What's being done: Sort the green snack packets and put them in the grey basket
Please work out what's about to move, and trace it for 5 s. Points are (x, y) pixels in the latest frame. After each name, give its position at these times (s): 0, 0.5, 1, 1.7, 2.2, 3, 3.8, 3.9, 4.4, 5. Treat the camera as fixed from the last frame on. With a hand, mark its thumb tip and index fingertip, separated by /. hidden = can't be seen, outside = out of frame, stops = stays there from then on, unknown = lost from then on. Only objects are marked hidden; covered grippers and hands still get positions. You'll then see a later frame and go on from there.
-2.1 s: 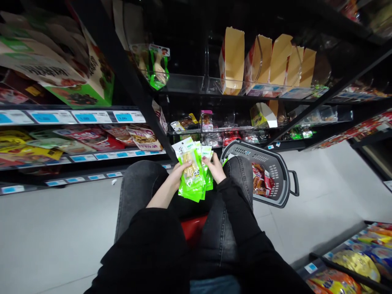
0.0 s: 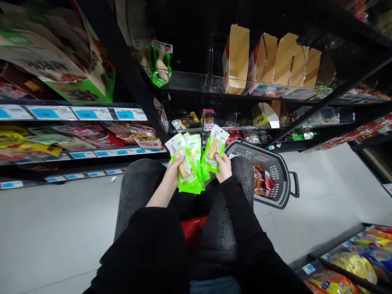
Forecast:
bunch of green snack packets: (189, 163) (188, 161) (194, 169) (194, 164) (191, 165) (195, 163) (190, 160) stops
left hand: (184, 156)/(183, 153) (180, 155)/(182, 152) (194, 162)/(193, 159) (192, 159)/(192, 155) (188, 157)/(187, 156) (195, 162)/(192, 156) (186, 158)/(182, 153) (187, 158)/(183, 153) (186, 157)/(181, 153) (192, 161)/(187, 155)
right hand: (216, 153)/(215, 151) (204, 160)/(202, 157) (210, 156)/(210, 152) (201, 163)/(208, 148) (195, 165)/(210, 150) (209, 156)/(214, 151) (213, 156)/(215, 151) (211, 157)/(213, 151) (210, 157)/(211, 152) (199, 163)/(203, 154)

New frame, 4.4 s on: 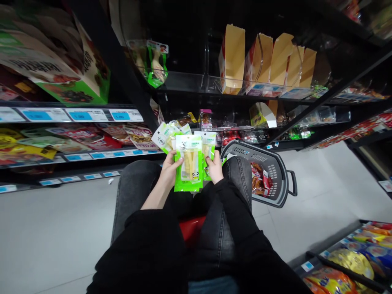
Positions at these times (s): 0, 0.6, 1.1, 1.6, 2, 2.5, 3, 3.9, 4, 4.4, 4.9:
bunch of green snack packets: (186, 158) (186, 160) (183, 158) (183, 159) (183, 165) (181, 162) (175, 162) (180, 163) (180, 163) (181, 166) (182, 166)
left hand: (184, 158)/(178, 154) (189, 162)/(185, 156) (183, 157)/(188, 156) (185, 157)/(163, 140) (184, 158)/(180, 148) (177, 155)/(172, 149) (170, 154)/(169, 148) unknown
right hand: (207, 158)/(208, 152) (197, 163)/(201, 155) (192, 165)/(196, 157) (189, 167)/(193, 158) (186, 170)/(190, 161) (196, 161)/(202, 155) (220, 152)/(223, 149) (185, 170)/(193, 157) (185, 171)/(192, 158) (185, 173)/(190, 159) (191, 167)/(196, 155)

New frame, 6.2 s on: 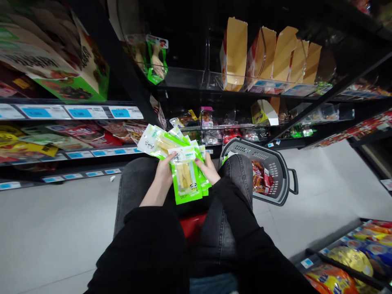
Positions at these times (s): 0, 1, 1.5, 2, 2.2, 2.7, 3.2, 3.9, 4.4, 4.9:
bunch of green snack packets: (181, 163) (181, 162) (179, 160) (185, 163) (181, 161) (183, 163) (186, 165) (188, 166) (185, 165) (189, 175)
green snack packet: hidden hidden hidden hidden hidden hidden hidden (189, 153) (200, 144) (183, 153)
left hand: (177, 153)/(175, 147) (167, 147)/(172, 145) (161, 147)/(171, 145) (161, 146)/(173, 144) (163, 147)/(171, 144) (177, 151)/(177, 147) (184, 155)/(187, 151) (179, 151)/(185, 151) (176, 150)/(179, 150) (184, 154)/(185, 153)
right hand: (195, 160)/(199, 152) (195, 162)/(199, 152) (234, 150)/(240, 147) (203, 154)/(200, 152) (201, 154)/(194, 152) (194, 163)/(195, 153) (193, 163)/(195, 154) (197, 160)/(202, 153) (210, 153)/(211, 150) (192, 164)/(191, 160)

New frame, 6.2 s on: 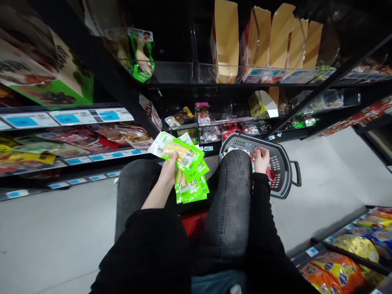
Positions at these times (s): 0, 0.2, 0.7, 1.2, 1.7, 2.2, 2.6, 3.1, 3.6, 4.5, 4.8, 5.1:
bunch of green snack packets: (185, 166) (185, 165) (185, 167) (181, 162) (182, 165) (184, 167) (185, 169) (184, 174) (184, 174) (188, 165) (187, 167) (185, 168)
green snack packet: hidden hidden hidden (170, 147) (177, 150) (182, 151) (183, 149) (174, 148) (189, 146) hidden hidden hidden
left hand: (176, 152)/(180, 152) (179, 152)/(182, 152) (181, 153)/(184, 150) (170, 151)/(174, 148) (177, 153)/(182, 150) (182, 154)/(183, 150) (181, 154)/(184, 152) (180, 156)/(180, 150) (186, 158)/(186, 154) stops
right hand: (253, 146)/(252, 145) (197, 148)/(203, 141) (187, 149)/(193, 149) (213, 141)/(217, 139) (195, 151)/(190, 150) (192, 154)/(197, 147) (198, 150)/(198, 148) (182, 162)/(181, 163) (186, 154)/(199, 139) unknown

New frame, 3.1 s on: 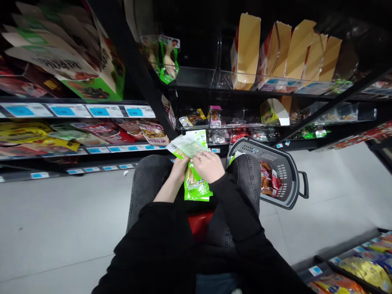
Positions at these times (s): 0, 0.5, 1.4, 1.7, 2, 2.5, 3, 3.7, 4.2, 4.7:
bunch of green snack packets: (196, 172) (196, 172) (200, 164) (200, 165) (197, 167) (197, 165) (195, 164) (198, 165) (195, 169) (195, 167)
green snack packet: (190, 146) (204, 145) hidden hidden hidden hidden hidden hidden hidden hidden
green snack packet: hidden hidden (190, 151) (189, 151) (189, 152) (197, 155) (194, 155) (197, 152) (190, 149) (191, 162)
right hand: (197, 160)/(194, 161) (201, 153)/(213, 139) unknown

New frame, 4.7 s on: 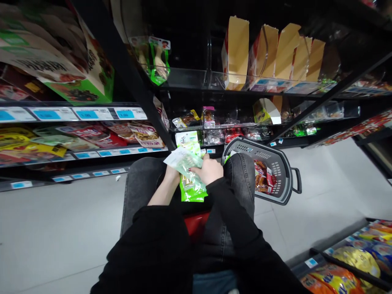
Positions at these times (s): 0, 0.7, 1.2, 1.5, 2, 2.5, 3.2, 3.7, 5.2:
green snack packet: (185, 163) (255, 164) hidden hidden hidden hidden hidden hidden hidden
right hand: (191, 167)/(202, 160) (262, 166)/(263, 167) (199, 156)/(205, 148) (205, 161)/(205, 158) (198, 166)/(194, 159) (194, 172)/(195, 159) (204, 159)/(204, 153) (208, 161)/(206, 153) unknown

